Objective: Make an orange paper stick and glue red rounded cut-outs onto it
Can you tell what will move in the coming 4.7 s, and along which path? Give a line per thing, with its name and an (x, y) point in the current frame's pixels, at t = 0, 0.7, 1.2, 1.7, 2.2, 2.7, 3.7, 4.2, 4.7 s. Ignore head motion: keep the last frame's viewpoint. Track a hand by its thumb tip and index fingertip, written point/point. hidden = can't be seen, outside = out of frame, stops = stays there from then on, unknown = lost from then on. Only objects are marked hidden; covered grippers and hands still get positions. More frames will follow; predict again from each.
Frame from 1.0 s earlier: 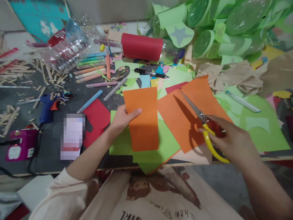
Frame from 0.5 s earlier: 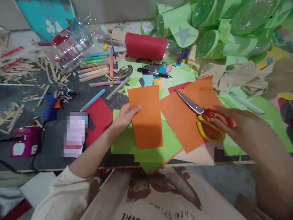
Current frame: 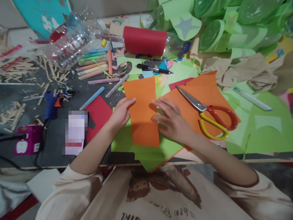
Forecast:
orange paper rectangle: (143, 111) (148, 100) (156, 113) (154, 121) (154, 117) stops
left hand: (138, 99)/(140, 97) (146, 104)/(147, 95) (152, 114)/(155, 106) (150, 113)/(150, 106) (149, 109)/(147, 104) (150, 108)/(149, 105) (147, 108)/(150, 104) (146, 108)/(150, 103) (150, 109)/(150, 97)
right hand: (158, 120)/(151, 120) (156, 110)/(168, 116) (160, 106)/(163, 107) (157, 112)/(161, 114) (160, 104)/(165, 108) stops

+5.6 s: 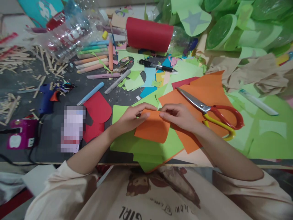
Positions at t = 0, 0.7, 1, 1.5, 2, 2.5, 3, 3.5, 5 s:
orange paper rectangle: (153, 126) (155, 104) (156, 99) (156, 99) (156, 100) (159, 96) (158, 97) (161, 93) (159, 118)
left hand: (152, 114)/(156, 111) (142, 101)/(130, 81) (140, 101)/(130, 86) (140, 100)/(140, 100) (139, 101)/(140, 91) (142, 101)/(141, 100) (138, 102)/(142, 93) (144, 104)/(145, 101) (152, 118)/(154, 118)
right hand: (157, 115)/(163, 120) (167, 101)/(174, 109) (167, 100)/(174, 108) (169, 98)/(175, 107) (168, 98)/(174, 107) (171, 97)/(177, 105) (170, 97)/(176, 105) (174, 94)/(177, 103) (172, 100)/(171, 107)

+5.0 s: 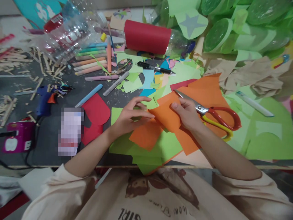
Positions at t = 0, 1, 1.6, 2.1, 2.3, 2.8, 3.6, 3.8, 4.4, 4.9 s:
scissors with red and yellow handles: (207, 112) (207, 112) (207, 113) (204, 112) (205, 112) (213, 119) (204, 123) (202, 123) (200, 121) (199, 121)
orange paper rectangle: (158, 120) (153, 111) (149, 105) (150, 106) (150, 106) (150, 107) (152, 109) (152, 110) (153, 107) (153, 107)
left hand: (150, 121)/(153, 120) (150, 115)/(152, 105) (141, 111)/(147, 99) (144, 113)/(148, 101) (143, 112)/(147, 99) (141, 112)/(146, 100) (146, 115)/(150, 104) stops
right hand: (170, 103)/(169, 109) (159, 114)/(155, 100) (211, 122)/(206, 113) (212, 120)/(204, 105) (210, 120)/(204, 109) (208, 128)/(211, 121) (197, 132)/(196, 121) (196, 132)/(194, 122) (194, 132)/(192, 122) (192, 130)/(192, 122)

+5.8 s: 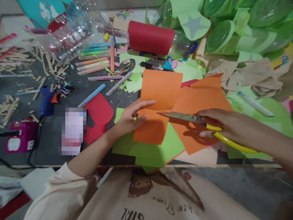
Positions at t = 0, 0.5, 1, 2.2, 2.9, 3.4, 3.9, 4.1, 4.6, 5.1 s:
scissors with red and yellow handles: (204, 121) (195, 123) (194, 123) (189, 122) (186, 122) (205, 108) (207, 105) (213, 108) stops
orange paper rectangle: (157, 107) (158, 108) (159, 109) (158, 111) (158, 112) (148, 96) (156, 114) (155, 115) (156, 108) (156, 107)
small orange paper half: hidden hidden hidden hidden hidden (148, 122) (159, 127) (159, 123) stops
left hand: (149, 115)/(154, 103) (150, 116)/(156, 105) (150, 116)/(156, 104) (151, 117)/(156, 104) (153, 118)/(158, 105) (142, 107)/(147, 96) (152, 117)/(149, 97) (155, 123)/(155, 104) (148, 108)/(142, 104) (148, 110)/(149, 105)
right hand: (196, 132)/(196, 122) (186, 130)/(187, 124) (187, 131)/(187, 125) (183, 129)/(183, 124) (179, 129)/(181, 123) (200, 114)/(204, 109) (198, 105)/(197, 95) (165, 113)/(161, 107) (165, 110)/(167, 109) (163, 108)/(168, 108)

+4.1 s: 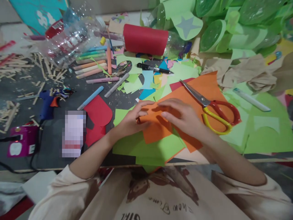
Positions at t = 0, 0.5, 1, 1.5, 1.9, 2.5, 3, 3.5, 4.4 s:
orange paper rectangle: (153, 114) (153, 108) (154, 107) (158, 104) stops
left hand: (153, 122)/(153, 104) (146, 108)/(141, 104) (147, 110)/(148, 105) (151, 106)/(157, 104) (149, 106)/(156, 106) (157, 111)/(156, 104) (155, 109)/(156, 107) (156, 108)/(156, 108) (155, 107)/(155, 104)
right hand: (163, 112)/(159, 107) (162, 109)/(165, 108) (160, 108)/(166, 107) (162, 106)/(160, 106) (164, 104)/(158, 104) (159, 108)/(157, 105) (160, 108)/(158, 107) (159, 110)/(157, 108) (162, 107)/(161, 108)

